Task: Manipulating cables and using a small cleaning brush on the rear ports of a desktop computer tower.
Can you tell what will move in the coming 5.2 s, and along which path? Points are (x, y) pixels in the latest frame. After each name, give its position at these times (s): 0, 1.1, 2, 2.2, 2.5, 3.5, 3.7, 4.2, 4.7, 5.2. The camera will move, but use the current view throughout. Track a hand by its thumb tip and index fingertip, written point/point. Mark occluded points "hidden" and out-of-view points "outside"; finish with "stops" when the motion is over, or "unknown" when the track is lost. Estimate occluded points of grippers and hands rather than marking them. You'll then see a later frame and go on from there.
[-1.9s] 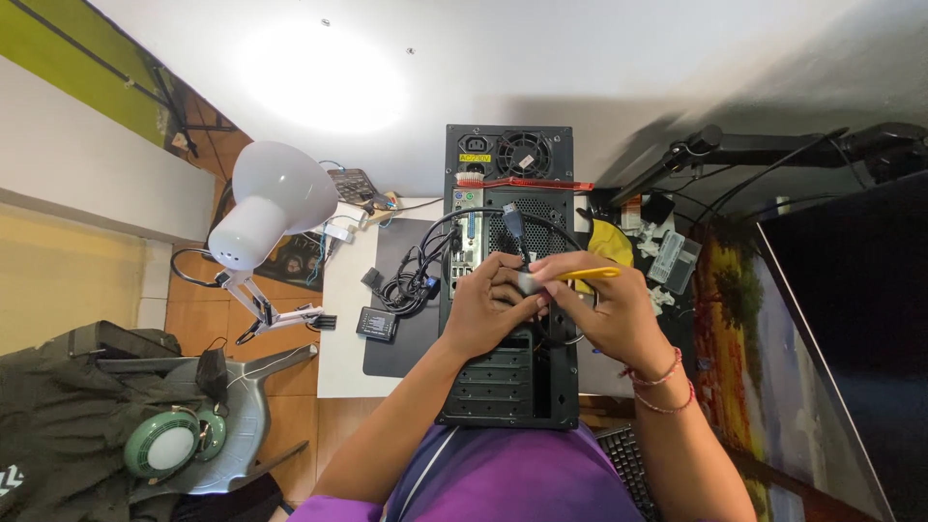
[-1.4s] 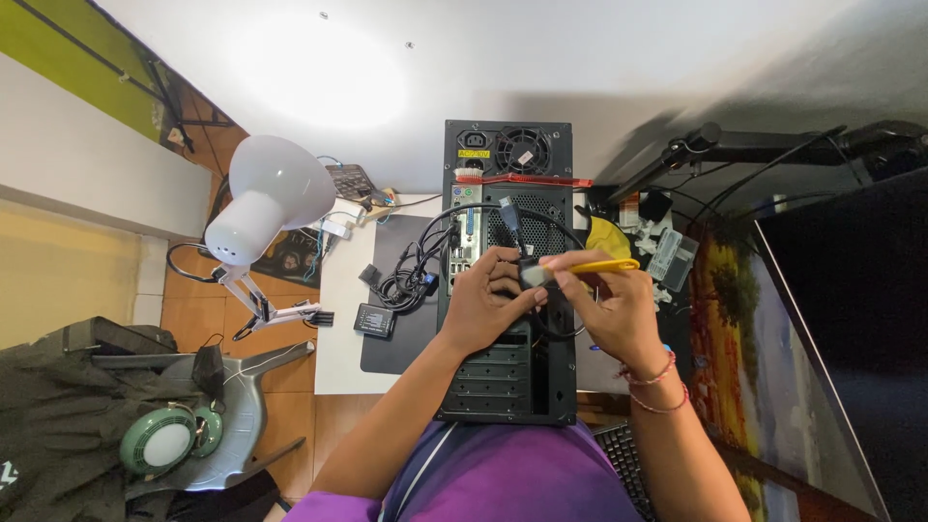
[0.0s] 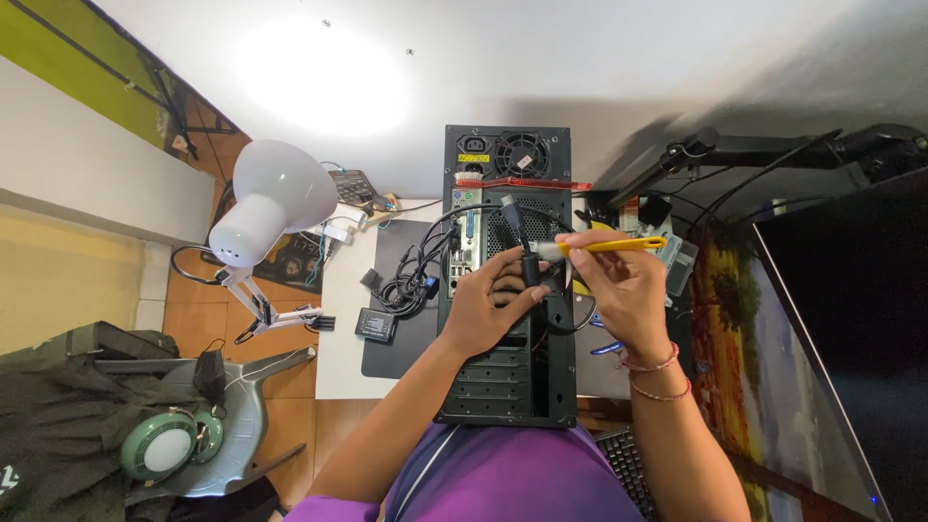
small yellow-handled cleaning brush: (600, 246) (604, 250) (600, 267) (598, 267) (598, 261) (592, 254) (580, 266) (601, 262) stops
black HDMI cable: (531, 270) (531, 269) (529, 269) (529, 270) (531, 270) (531, 269) (529, 265) (530, 269) (522, 268) (516, 256)
left hand: (542, 293)/(527, 248) (544, 294)/(528, 257) (543, 293)/(535, 255) (543, 294)/(533, 257) (544, 294)/(532, 257) (542, 295)/(528, 256) (541, 294)/(531, 258) (541, 295)/(531, 260) (540, 286)/(517, 267) (526, 270)/(514, 243)
right hand: (576, 251)/(569, 241) (577, 256)/(568, 244) (574, 276)/(566, 265) (574, 270)/(567, 258) (571, 266)/(564, 255) (568, 256)/(560, 248) (557, 272)/(550, 259) (577, 264)/(568, 254) (587, 258)/(566, 254) (579, 264)/(568, 247)

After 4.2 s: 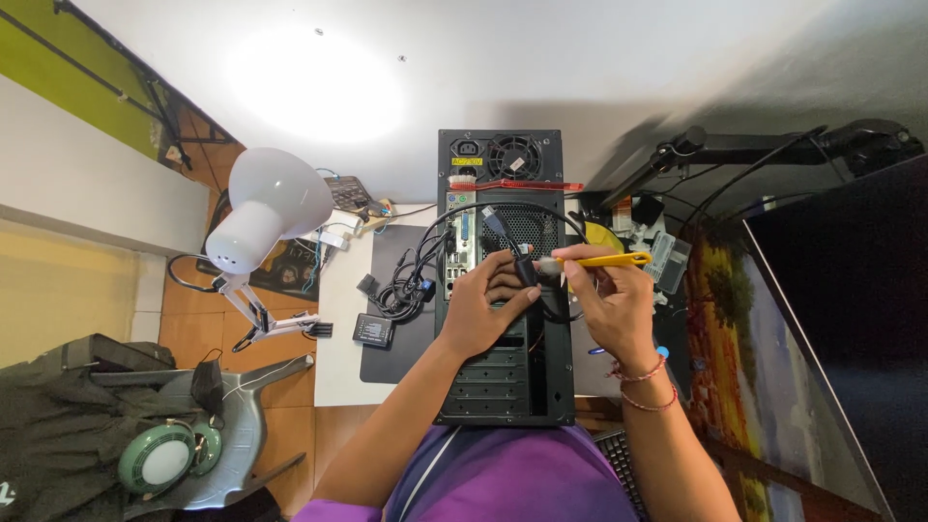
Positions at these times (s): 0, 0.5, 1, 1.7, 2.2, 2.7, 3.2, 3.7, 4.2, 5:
black HDMI cable: (525, 270) (516, 269) (511, 257) (514, 259) (512, 255) (511, 256) (516, 254) (514, 253) (514, 255) (516, 269)
left hand: (536, 295)/(526, 261) (535, 286)/(511, 268) (521, 270)/(508, 244) (519, 274)/(516, 246) (516, 270)/(512, 242) (515, 270)/(511, 240) (520, 273)/(515, 243) (518, 269)/(514, 240) (520, 272)/(511, 243) (533, 284)/(517, 262)
right hand: (570, 264)/(561, 254) (580, 257)/(560, 254) (573, 263)/(562, 247) (560, 249)/(550, 235) (566, 248)/(552, 234) (558, 265)/(544, 251) (560, 267)/(545, 252) (568, 268)/(554, 256) (573, 253)/(557, 242) (560, 257)/(548, 246)

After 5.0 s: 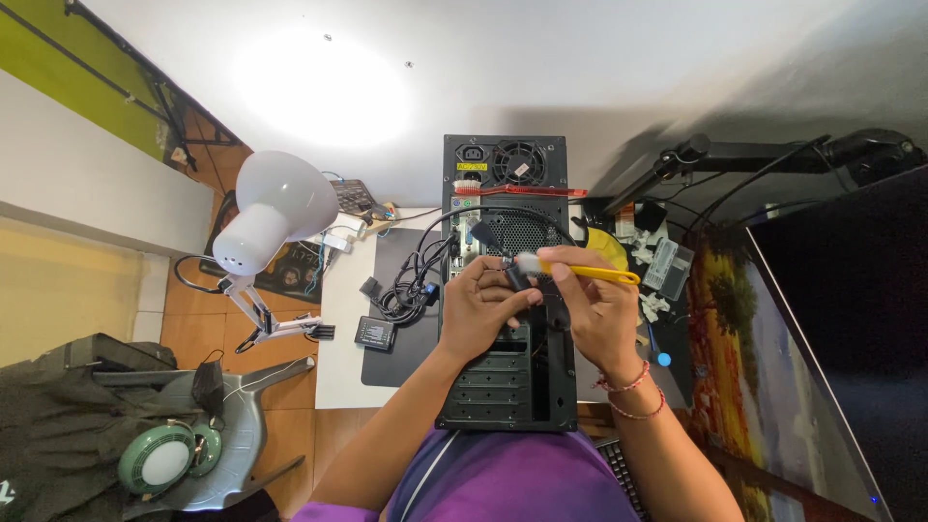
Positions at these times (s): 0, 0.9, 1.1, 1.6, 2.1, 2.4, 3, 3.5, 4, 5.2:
small yellow-handled cleaning brush: (580, 270) (561, 283) (570, 281) (565, 268) (557, 243) (566, 235) (537, 239) (553, 243) (581, 245) (584, 250)
left hand: (533, 293)/(517, 271) (535, 295)/(513, 276) (536, 294)/(511, 276) (541, 295)/(514, 280) (540, 298)/(518, 276) (540, 298)/(517, 276) (539, 311)/(526, 275) (506, 262)/(516, 250) (515, 269)/(515, 260) (517, 275)/(509, 260)
right hand: (560, 267)/(548, 255) (536, 285)/(530, 254) (548, 279)/(542, 248) (543, 266)/(534, 250) (533, 242)/(525, 230) (544, 233)/(531, 225) (512, 251)/(519, 236) (541, 244)/(531, 246) (566, 235)/(554, 225) (570, 242)/(552, 233)

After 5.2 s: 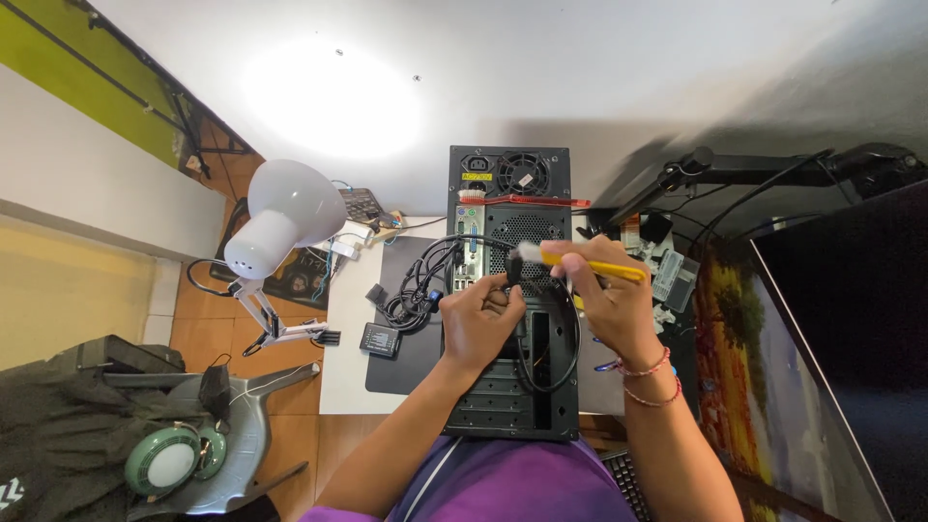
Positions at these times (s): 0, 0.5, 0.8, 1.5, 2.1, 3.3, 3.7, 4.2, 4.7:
small yellow-handled cleaning brush: (583, 264) (572, 261) (585, 247) (582, 258) (580, 180) (519, 188) stops
black HDMI cable: (515, 286) (513, 287) (516, 285) (511, 285) (510, 288) (520, 288) (562, 318) (594, 301) (605, 283)
left hand: (518, 287)/(510, 273) (521, 291)/(513, 275) (522, 290)/(515, 274) (513, 279)/(514, 255) (511, 278)/(515, 261) (507, 278)/(505, 263) (542, 380)/(542, 328) (546, 351)/(547, 328) (582, 274)/(570, 259)
right hand: (569, 255)/(551, 247) (554, 254)/(539, 243) (581, 238)/(555, 240) (580, 250)/(567, 277) (574, 187)/(568, 192) (514, 316)/(521, 284) (565, 332)/(564, 295) (580, 347)/(592, 325) (617, 322)/(627, 304)

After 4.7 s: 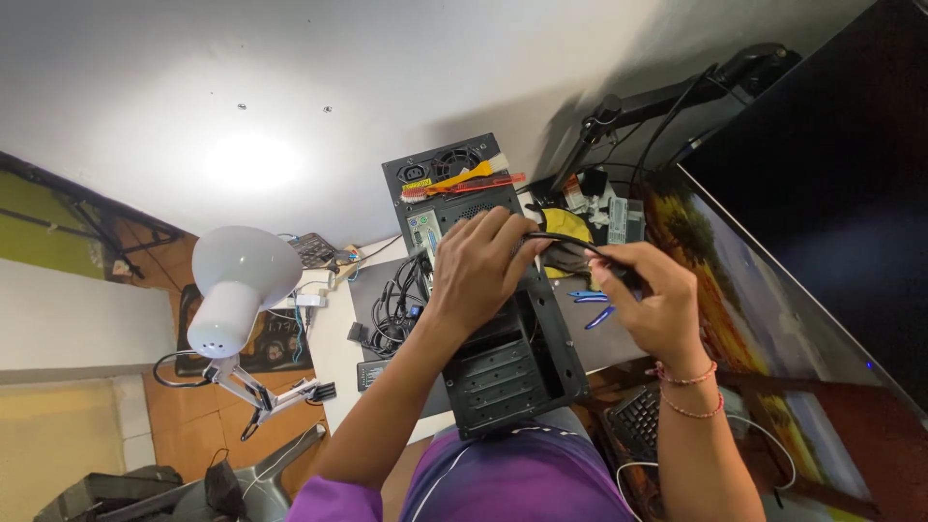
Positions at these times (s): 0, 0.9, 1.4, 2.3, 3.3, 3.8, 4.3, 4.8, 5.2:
black HDMI cable: (568, 241) (510, 188) (503, 180) (515, 275) (490, 259) (469, 262) (477, 258) (483, 282) (456, 324)
left hand: (545, 241)/(528, 232) (419, 243)/(428, 254) (469, 244)/(422, 198) (516, 285)/(497, 283) (459, 285)/(444, 290) (430, 294)/(407, 307) (363, 315)/(347, 313) (378, 338)/(347, 336) (329, 315)/(310, 341)
right hand: (593, 271)/(595, 252) (610, 208)/(591, 227) (541, 254)/(515, 271) (527, 268)/(527, 256) (537, 251)/(534, 238) (520, 234)/(536, 240) (629, 157)/(631, 192) (572, 182)/(581, 207) (500, 231)/(517, 239)

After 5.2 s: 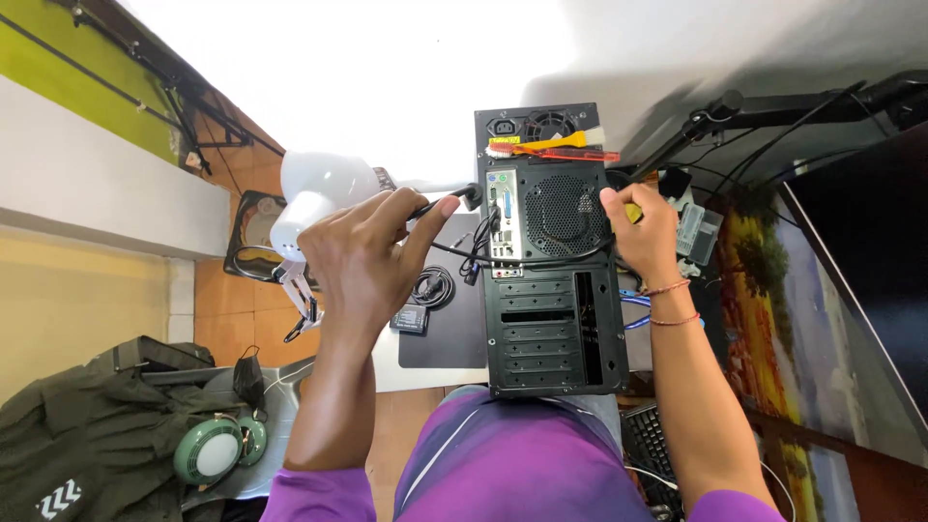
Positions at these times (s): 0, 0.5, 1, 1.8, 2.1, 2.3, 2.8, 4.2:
black HDMI cable: (544, 262) (498, 181) (611, 249) (780, 228) (803, 169) (763, 158) (721, 192) (715, 220)
left hand: (450, 199)/(420, 220) (451, 207)/(465, 219) (556, 237)/(551, 239) (743, 245)/(728, 272) (768, 168)/(755, 222) (757, 149)/(750, 201) (784, 188)/(757, 193) (736, 184)/(725, 198)
right hand: (607, 191)/(620, 205) (514, 198)/(533, 164) (617, 212)/(585, 219) (816, 216)/(822, 211) (839, 163)/(822, 152) (735, 208)/(735, 182) (686, 243)/(678, 241) (729, 243)/(736, 254)

